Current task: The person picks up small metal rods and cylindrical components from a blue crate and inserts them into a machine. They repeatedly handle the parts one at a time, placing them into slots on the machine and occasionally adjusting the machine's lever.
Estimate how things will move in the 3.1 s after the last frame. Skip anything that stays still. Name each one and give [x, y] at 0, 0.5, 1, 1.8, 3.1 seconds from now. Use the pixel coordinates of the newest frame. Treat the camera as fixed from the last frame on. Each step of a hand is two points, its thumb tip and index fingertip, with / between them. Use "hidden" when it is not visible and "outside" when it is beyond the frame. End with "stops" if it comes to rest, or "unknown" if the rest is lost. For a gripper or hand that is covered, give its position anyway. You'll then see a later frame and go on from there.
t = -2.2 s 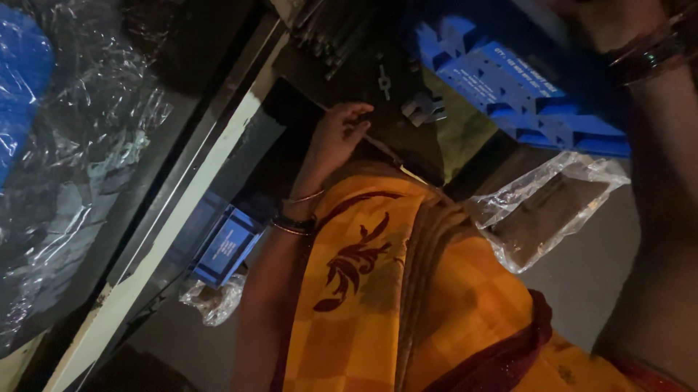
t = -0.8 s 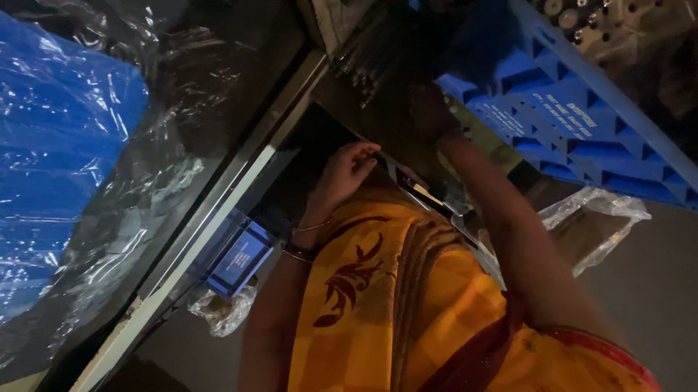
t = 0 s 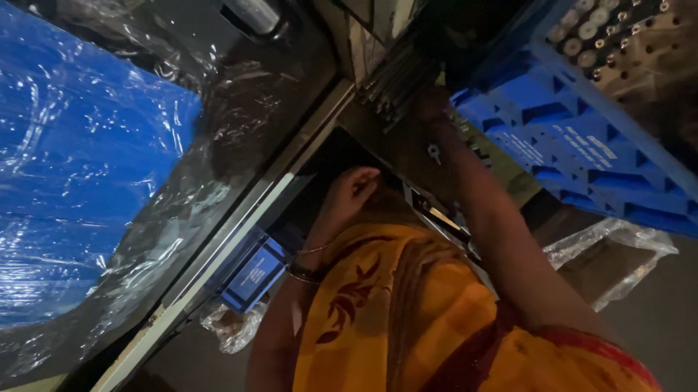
small metal rod: hidden [385, 137] [412, 180] [396, 136] [459, 160]
flat metal snap gauge: [474, 149] [474, 149] [470, 155] [463, 165] [479, 176]
left hand: [378, 181]/[380, 167] [387, 169]/[382, 155] [429, 181]/[404, 177] [418, 130]/[416, 144] [443, 165]/[447, 156]
right hand: [413, 101]/[420, 89] [392, 136]/[391, 125] [424, 187]/[423, 180] [447, 158]/[439, 150] [523, 161]/[532, 138]

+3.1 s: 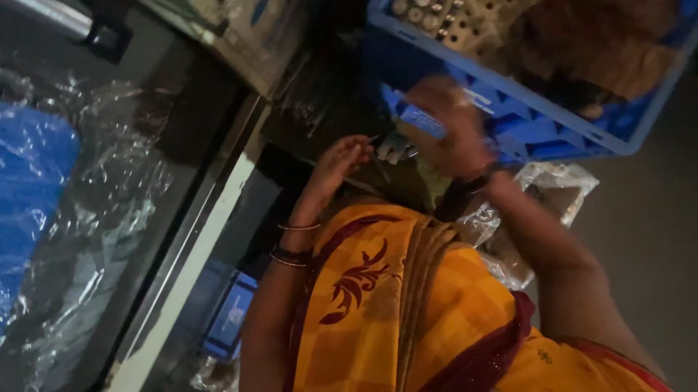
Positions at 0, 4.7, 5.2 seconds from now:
right hand: [421, 123]/[418, 98] outside outside

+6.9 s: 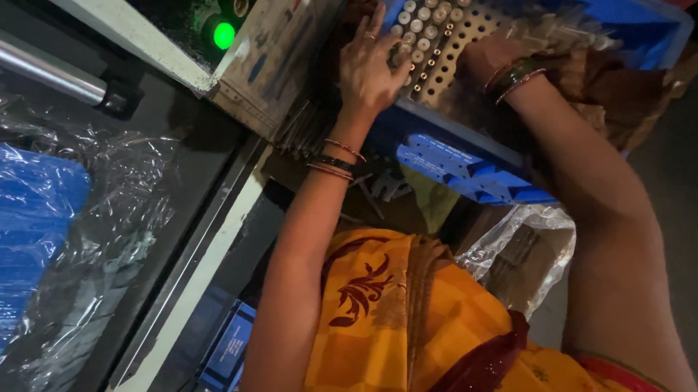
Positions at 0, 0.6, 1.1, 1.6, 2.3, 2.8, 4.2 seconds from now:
left hand: [404, 54]/[395, 42] [402, 52]/[385, 10] [402, 48]/[383, 6] [396, 47]/[385, 8] [393, 47]/[387, 15] [394, 50]/[377, 7] [388, 49]/[381, 14]
right hand: [470, 71]/[474, 73] [449, 65]/[418, 52] [429, 61]/[416, 50] [432, 59]/[421, 55] [456, 62]/[454, 47] [467, 46]/[447, 33] [457, 50]/[455, 36]

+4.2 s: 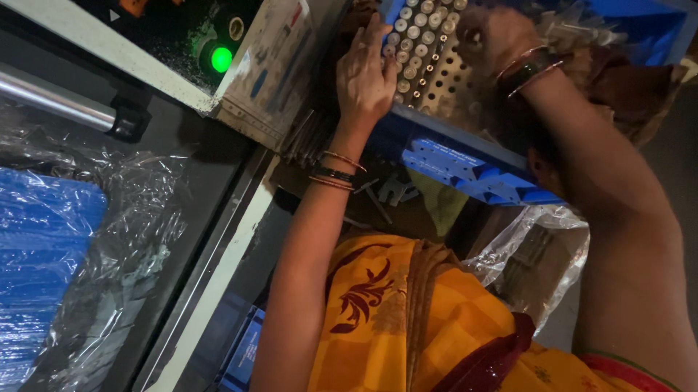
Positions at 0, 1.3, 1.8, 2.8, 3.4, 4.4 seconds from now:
right hand: [462, 50]/[460, 36] [445, 67]/[439, 74] [441, 55]/[450, 41] [460, 85]/[466, 81] [463, 76]/[449, 45] [464, 57]/[464, 56]

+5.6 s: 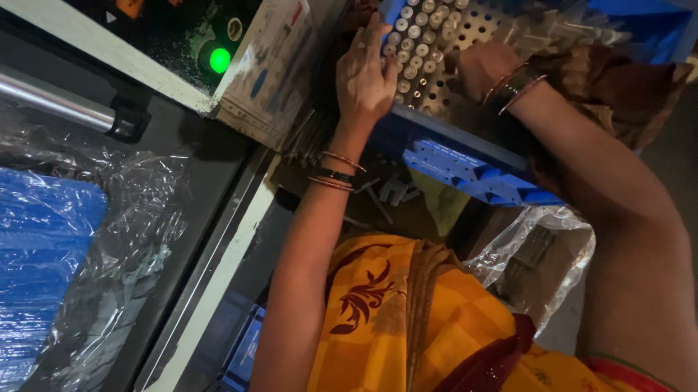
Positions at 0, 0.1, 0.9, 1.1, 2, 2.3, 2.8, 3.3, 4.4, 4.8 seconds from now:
right hand: [466, 71]/[453, 64] [463, 65]/[447, 53] [461, 88]/[452, 71] [470, 81]/[474, 78] [432, 87]/[410, 87] [421, 95]/[404, 96] [465, 87]/[460, 87] [463, 103]/[446, 107] [461, 82]/[452, 76] [438, 64]/[432, 50]

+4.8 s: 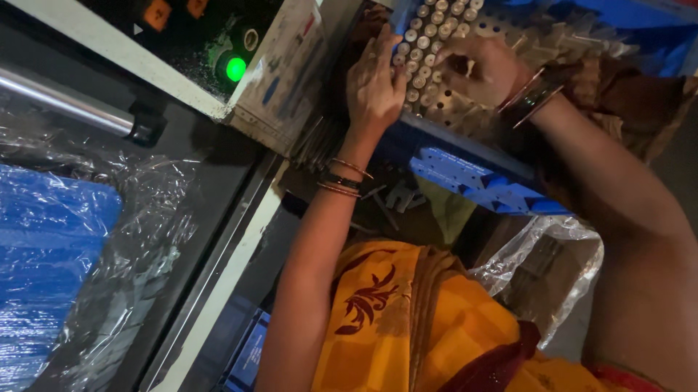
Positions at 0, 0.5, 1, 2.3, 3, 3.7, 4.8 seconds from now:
left hand: [401, 65]/[397, 37] [399, 63]/[391, 32] [399, 65]/[391, 33] [409, 63]/[399, 30] [416, 63]/[404, 29] [414, 75]/[407, 47] [332, 93]/[326, 72]
right hand: [446, 75]/[440, 60] [426, 88]/[406, 93] [454, 77]/[443, 50] [443, 84]/[436, 26] [462, 74]/[459, 24] [428, 115]/[435, 80] [464, 84]/[472, 66]

